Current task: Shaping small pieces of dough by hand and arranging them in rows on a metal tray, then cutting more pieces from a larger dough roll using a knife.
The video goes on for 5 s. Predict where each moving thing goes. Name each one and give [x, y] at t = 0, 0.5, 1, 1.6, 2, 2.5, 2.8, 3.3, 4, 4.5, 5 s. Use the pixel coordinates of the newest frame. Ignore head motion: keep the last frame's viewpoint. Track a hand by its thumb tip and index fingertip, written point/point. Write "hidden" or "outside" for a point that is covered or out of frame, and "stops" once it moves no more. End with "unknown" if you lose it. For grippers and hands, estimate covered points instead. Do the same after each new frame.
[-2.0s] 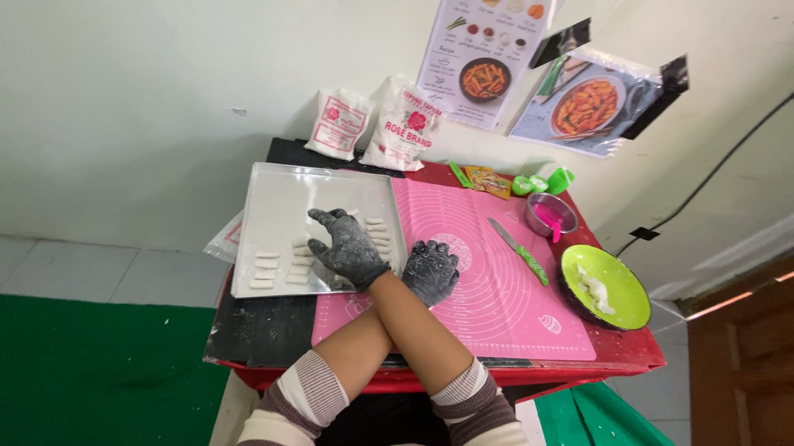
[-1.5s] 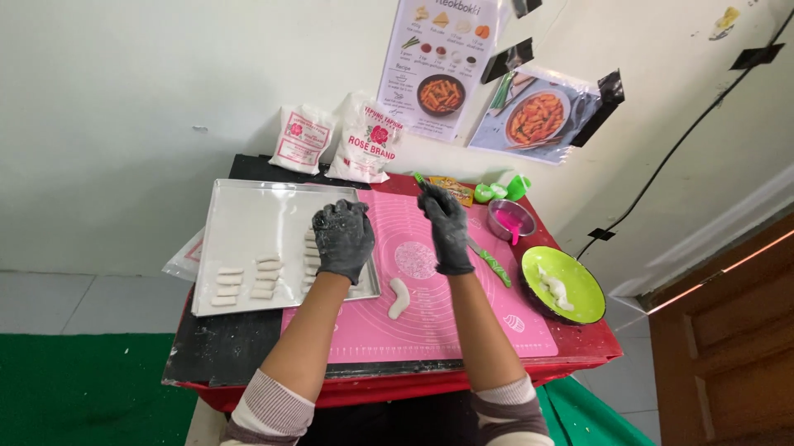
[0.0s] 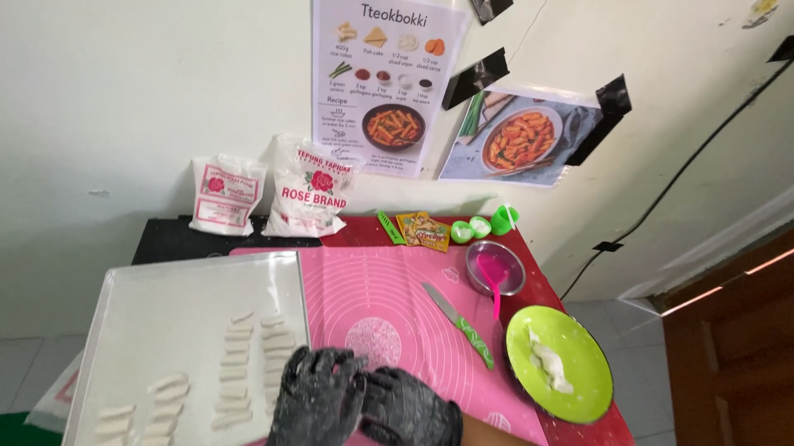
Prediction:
short white dough piece: hidden hidden hidden [412, 341] [414, 341] [410, 344] [411, 345] [420, 343] [424, 334] [426, 332] [414, 336]

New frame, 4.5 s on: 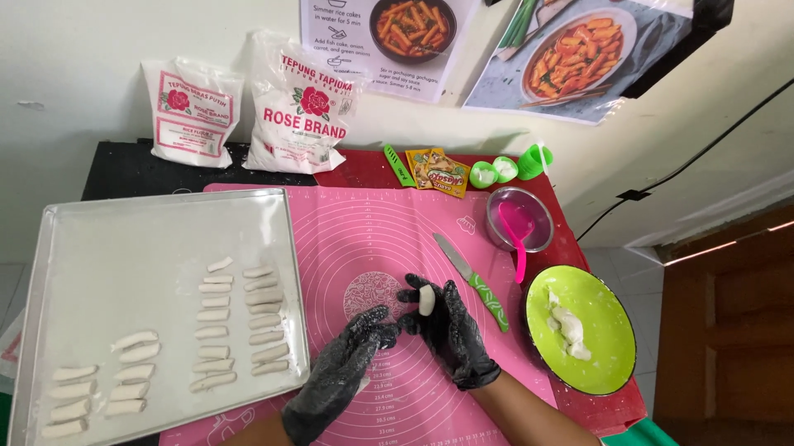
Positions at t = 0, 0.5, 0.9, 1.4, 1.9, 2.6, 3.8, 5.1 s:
short white dough piece: [427, 300] [414, 306] [404, 327] [402, 330] [401, 332] [389, 340] [377, 352] [400, 330]
left hand: [371, 368]/[381, 317] [364, 347]/[359, 321] [357, 335]/[342, 341] [347, 331]/[347, 299] [335, 346]/[341, 283] [344, 344]/[332, 285] stops
right hand: [447, 283]/[407, 277] [413, 308]/[399, 289] [397, 335]/[387, 315] [394, 337]/[382, 318] [394, 337]/[381, 318] [383, 347]/[374, 331] [383, 355]/[368, 351] [407, 320]/[391, 303]

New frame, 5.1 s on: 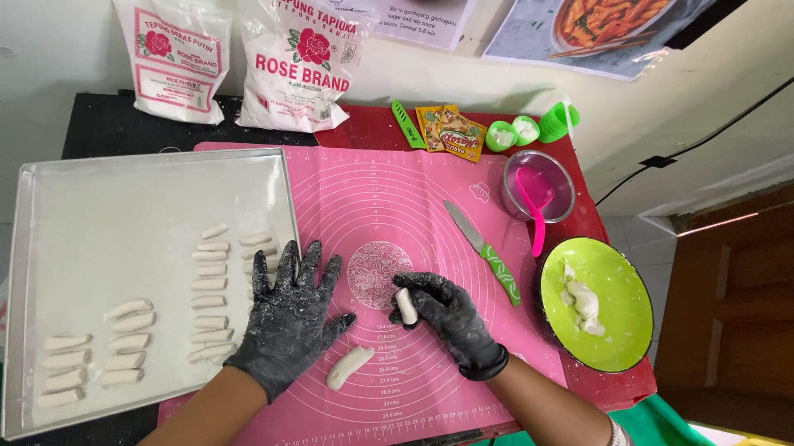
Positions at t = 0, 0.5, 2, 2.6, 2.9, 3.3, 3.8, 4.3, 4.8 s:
short white dough piece: [406, 306] [412, 297] [400, 306] [398, 319] [396, 323] [393, 328] [396, 324] [395, 322] [401, 303]
left hand: [352, 314]/[337, 256] [351, 313]/[338, 256] [386, 334]/[398, 280] [401, 330]/[390, 306] [399, 330]/[388, 313] [389, 336]/[397, 306] [402, 338]/[390, 298] [398, 328]/[391, 301] [371, 382]/[346, 348]
right hand: [412, 296]/[396, 278] [420, 293]/[403, 273] [410, 307]/[392, 280] [409, 307]/[387, 283] [410, 311]/[383, 295] [394, 343]/[380, 309] [400, 327]/[395, 311] [395, 326]/[386, 317] [408, 313]/[404, 289]

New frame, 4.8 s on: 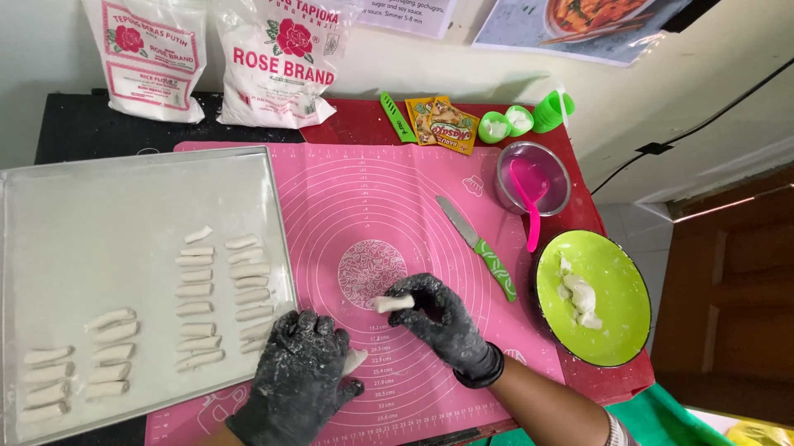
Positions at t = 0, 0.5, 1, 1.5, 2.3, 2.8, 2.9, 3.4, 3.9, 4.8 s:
longer white dough roll: [354, 361] [354, 361] [354, 361] [353, 356] [353, 352] [364, 355] [365, 354] [366, 351] [367, 348] [368, 342]
tiny white dough lump: hidden hidden hidden hidden hidden hidden hidden hidden [415, 279] [385, 316]
left hand: [365, 384]/[339, 352] [362, 356]/[340, 352] [367, 368]/[344, 346] [358, 345]/[338, 342] [352, 370]/[340, 344] [342, 358]/[346, 365] [343, 356]/[349, 364] [350, 350]/[347, 359] [358, 359]/[357, 348] [356, 356]/[366, 339]
right hand: [401, 314]/[397, 289] [392, 315]/[394, 291] [391, 316]/[386, 293] [388, 316]/[380, 310] [383, 333]/[390, 274] [360, 368]/[352, 346] [361, 365]/[352, 345] [367, 358]/[358, 345] [417, 286]/[412, 272] [386, 318]/[379, 305]

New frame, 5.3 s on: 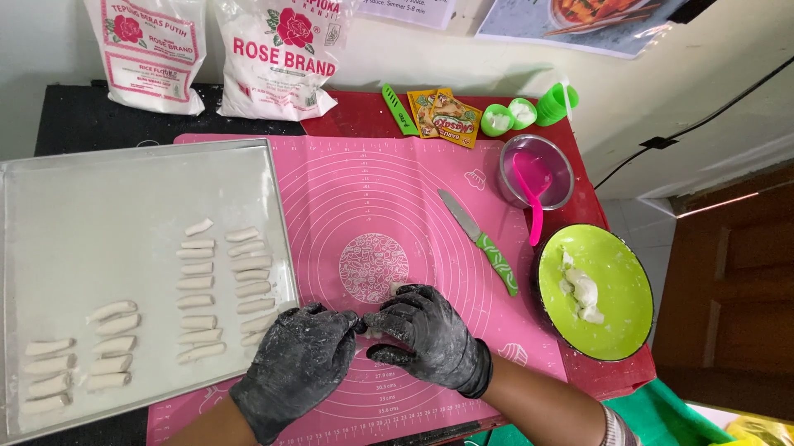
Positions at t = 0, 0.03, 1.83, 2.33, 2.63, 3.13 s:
longer white dough roll: [361, 344] [361, 344] [360, 349] [353, 356] [348, 361] [340, 368]
left hand: [348, 334]/[358, 320] [349, 335]/[358, 322] [350, 329]/[361, 318] [372, 330]/[388, 305] [382, 336]/[395, 321] [379, 323]/[391, 311]
right hand: [364, 355]/[359, 326] [363, 354]/[361, 328] [387, 329]/[371, 326] [394, 328]/[385, 315] [383, 349]/[383, 316] [379, 357]/[383, 314]

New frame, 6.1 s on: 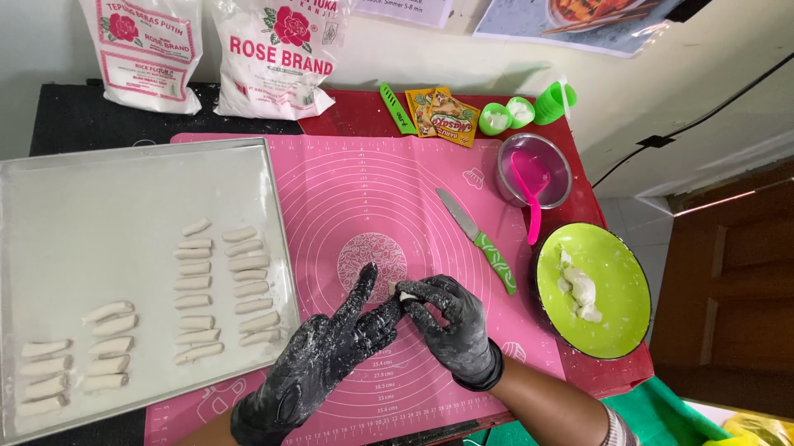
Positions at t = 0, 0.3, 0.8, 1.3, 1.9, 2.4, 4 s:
left hand: [340, 399]/[391, 380] [354, 329]/[407, 316] [378, 323]/[419, 297] [345, 320]/[380, 279] [357, 344]/[351, 337] [347, 343]/[360, 313] [313, 299]/[389, 284]
right hand: [409, 300]/[404, 286] [422, 292]/[406, 281] [406, 295]/[401, 284] [421, 286]/[412, 279] [405, 305]/[409, 282] [414, 296]/[409, 291] [409, 321]/[409, 311]

